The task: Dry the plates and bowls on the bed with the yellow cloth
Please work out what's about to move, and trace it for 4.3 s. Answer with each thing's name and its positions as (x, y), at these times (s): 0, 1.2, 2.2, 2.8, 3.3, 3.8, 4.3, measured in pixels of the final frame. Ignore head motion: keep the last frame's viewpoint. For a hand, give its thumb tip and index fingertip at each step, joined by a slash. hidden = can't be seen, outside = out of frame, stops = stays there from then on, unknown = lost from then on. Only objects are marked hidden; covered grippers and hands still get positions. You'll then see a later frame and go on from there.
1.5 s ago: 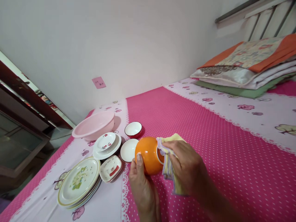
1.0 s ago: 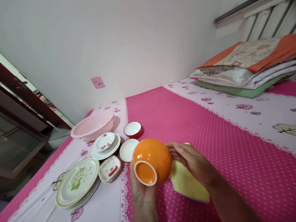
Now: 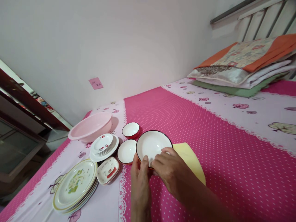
orange bowl with white inside: (154, 149) (161, 153) (130, 127) (130, 130) (129, 130) (125, 132) (125, 132)
left hand: (146, 157)/(142, 151) (149, 155)/(143, 149) (95, 170)/(93, 167) (102, 166)/(100, 164) (106, 165)/(105, 162) (99, 169)/(99, 168) outside
right hand: (157, 165)/(156, 178) (173, 148)/(174, 153) (136, 125)/(139, 125) stops

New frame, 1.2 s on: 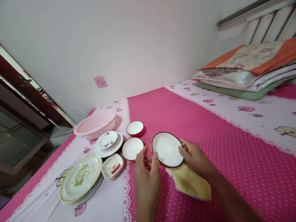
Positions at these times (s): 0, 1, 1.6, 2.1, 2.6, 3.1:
orange bowl with white inside: (167, 150) (135, 124) (134, 128) (133, 128) (131, 130) (131, 130)
left hand: (156, 151)/(149, 146) (102, 164)/(102, 161) (108, 161)/(107, 158) (112, 160)/(112, 157) (106, 163)/(106, 162) outside/(14, 220)
right hand: (179, 146)/(179, 151) (141, 123)/(143, 124) stops

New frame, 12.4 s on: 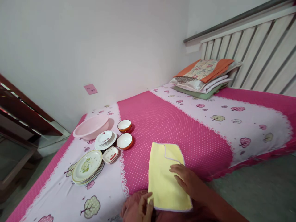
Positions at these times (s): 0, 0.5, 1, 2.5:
orange bowl with white inside: (125, 142) (125, 142) (125, 142) (129, 163)
yellow cloth: (167, 176) (168, 177) (166, 162) (165, 157)
right hand: (178, 175)/(170, 171) (197, 181)/(183, 168) (185, 172)/(180, 169) (166, 149)/(166, 143)

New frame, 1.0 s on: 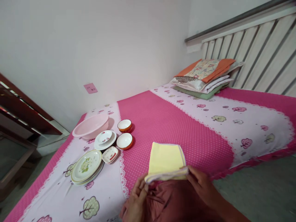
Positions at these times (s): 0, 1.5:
orange bowl with white inside: (125, 141) (129, 164)
yellow cloth: (166, 163) (165, 157)
left hand: (148, 185)/(147, 173) (134, 172)/(129, 161)
right hand: (186, 173)/(181, 171) (166, 150)/(166, 144)

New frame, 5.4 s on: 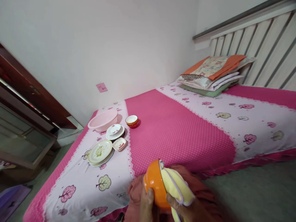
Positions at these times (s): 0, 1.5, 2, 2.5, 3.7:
yellow cloth: hidden (179, 186) (182, 181) hidden (178, 187)

